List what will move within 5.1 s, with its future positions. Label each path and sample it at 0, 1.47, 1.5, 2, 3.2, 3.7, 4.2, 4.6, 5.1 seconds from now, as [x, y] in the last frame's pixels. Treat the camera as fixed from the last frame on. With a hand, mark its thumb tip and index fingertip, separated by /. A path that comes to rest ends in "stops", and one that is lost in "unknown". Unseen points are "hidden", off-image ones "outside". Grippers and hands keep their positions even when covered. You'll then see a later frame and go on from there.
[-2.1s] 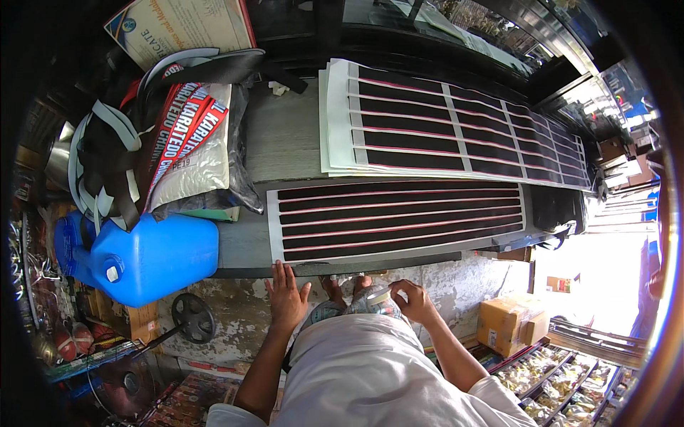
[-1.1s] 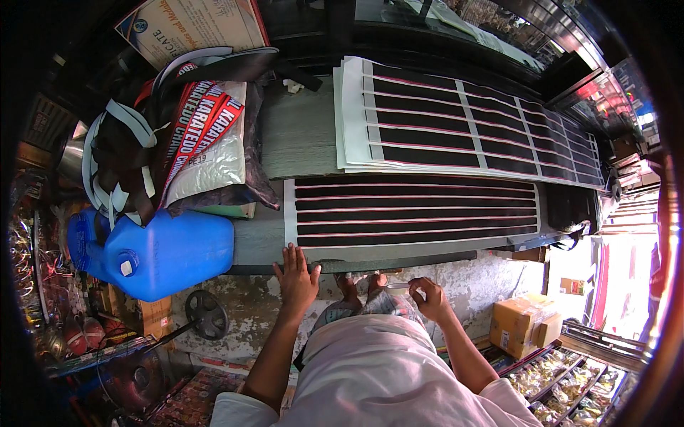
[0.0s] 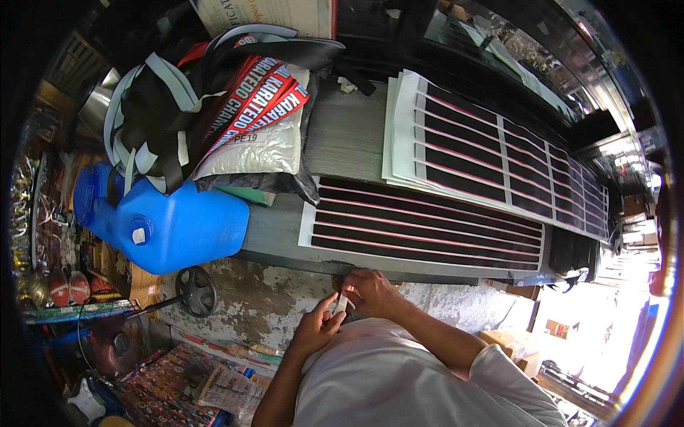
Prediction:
roll of masking tape: [342, 302] [317, 266] [316, 265] [312, 276] [314, 276] [312, 277] [312, 283] [351, 291] [264, 301]
left hand: [343, 315]/[336, 295] [326, 278]/[324, 277] [325, 277]/[324, 277] [317, 264]/[316, 289] [317, 264]/[316, 284] [313, 266]/[311, 277] [330, 270]/[325, 265] [369, 298]/[370, 290] [277, 303]/[255, 288]
right hand: [348, 294]/[348, 289] [336, 170]/[336, 166] [336, 170]/[336, 166] [333, 165]/[334, 160] [321, 248]/[324, 235] [321, 253]/[314, 240] [316, 251]/[308, 240] [312, 253]/[304, 242] [381, 297]/[387, 292]

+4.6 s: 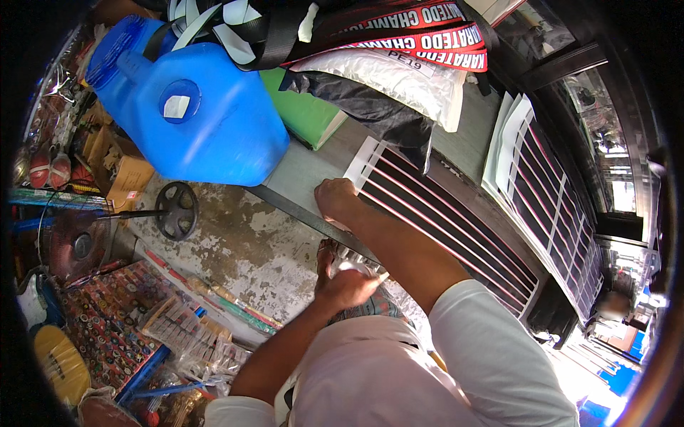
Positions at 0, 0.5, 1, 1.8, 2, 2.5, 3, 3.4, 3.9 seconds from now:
roll of masking tape: [356, 271] [264, 252] [300, 183] stops
left hand: [370, 285]/[373, 277] [277, 259]/[258, 233] [310, 197]/[305, 162] [332, 205]/[339, 199] stops
right hand: [331, 217]/[325, 202] [380, 287]/[387, 285] [388, 309]/[394, 311] [371, 254]/[372, 237] [354, 247]/[353, 222] [347, 241]/[348, 215] [346, 247]/[348, 220] stops

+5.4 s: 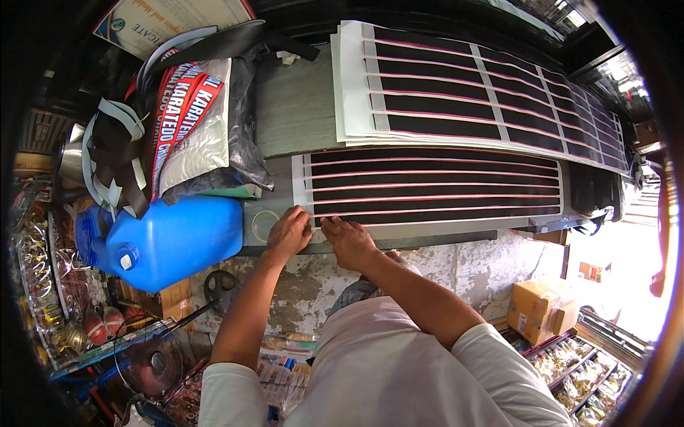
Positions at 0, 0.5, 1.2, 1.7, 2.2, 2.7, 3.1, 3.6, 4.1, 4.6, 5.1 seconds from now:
left hand: [307, 229]/[306, 220] [307, 235]/[309, 223] [304, 216]/[306, 207] [305, 217]/[307, 208] [305, 218]/[308, 207] [305, 218]/[306, 208] [310, 216]/[311, 207] [311, 215]/[311, 207] [302, 220]/[304, 208] [299, 219]/[302, 209] [305, 203]/[306, 193]
right hand: [338, 250]/[324, 228] [336, 249]/[325, 228] [332, 230]/[325, 214] [329, 230]/[321, 213] [330, 232]/[323, 215] [331, 234]/[323, 216] [331, 235]/[323, 215] [332, 238]/[322, 218] [333, 239]/[319, 218] [336, 239]/[322, 218] [333, 221]/[323, 200]

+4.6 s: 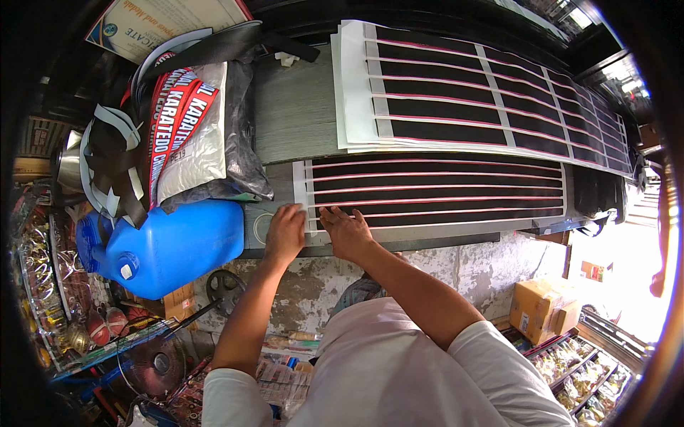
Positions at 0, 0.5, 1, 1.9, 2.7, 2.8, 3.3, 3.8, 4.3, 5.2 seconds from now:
left hand: [301, 221]/[304, 211] [307, 204]/[308, 194] [312, 204]/[312, 196] [309, 206]/[309, 196] [302, 199]/[304, 191] [303, 199]/[305, 190] [299, 194]/[303, 190] [305, 193]/[308, 192] stops
right hand: [338, 241]/[324, 220] [335, 223]/[325, 201] [334, 221]/[323, 204] [331, 222]/[321, 201] [333, 214]/[329, 197] [333, 213]/[329, 197] [343, 192]/[343, 178] [339, 186]/[341, 177] [340, 182]/[341, 175] [343, 183]/[342, 171]

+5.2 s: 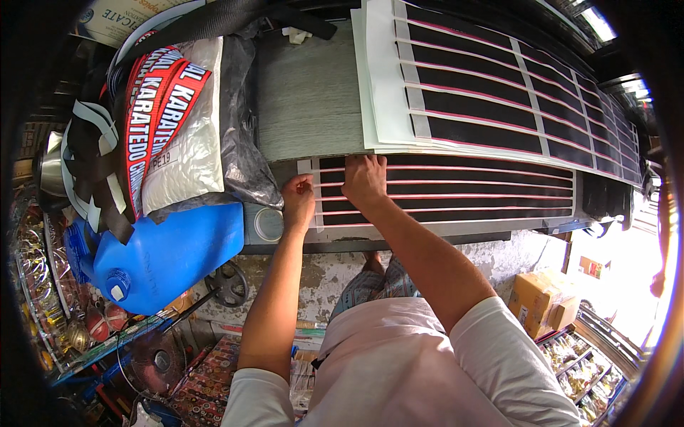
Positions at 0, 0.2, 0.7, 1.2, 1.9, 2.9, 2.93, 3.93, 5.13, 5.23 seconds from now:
left hand: [310, 181]/[312, 177] [309, 181]/[312, 178] [306, 181]/[309, 177] [316, 182]/[317, 174] [317, 186]/[316, 170] [296, 182]/[298, 173] [298, 181]/[300, 172] [308, 172]/[310, 168] stops
right hand: [351, 174]/[350, 161] [340, 193]/[332, 181] [338, 204]/[330, 185] [336, 202]/[329, 186] [335, 202]/[329, 188] [361, 203]/[359, 181] [361, 201]/[359, 179] [354, 187]/[349, 164] [332, 193]/[327, 166] [332, 193]/[327, 166]

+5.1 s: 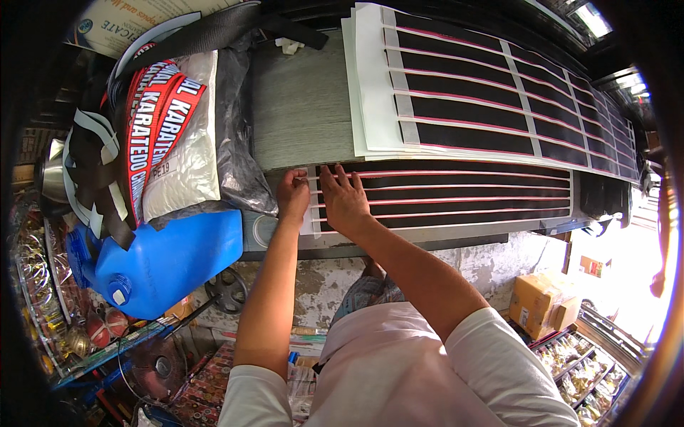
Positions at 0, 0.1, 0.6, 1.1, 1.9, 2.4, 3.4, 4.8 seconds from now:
left hand: [303, 179]/[307, 174] [303, 179]/[307, 175] [306, 176]/[311, 160] [314, 175]/[313, 155] [304, 185]/[303, 175] [306, 193]/[305, 180] [309, 177]/[308, 159] [319, 171]/[309, 156]
right hand: [330, 199]/[325, 173] [330, 199]/[325, 173] [332, 200]/[323, 174] [335, 201]/[324, 175] [336, 201]/[325, 173] [372, 194]/[369, 179] [335, 157]/[334, 146] [324, 165]/[322, 147]

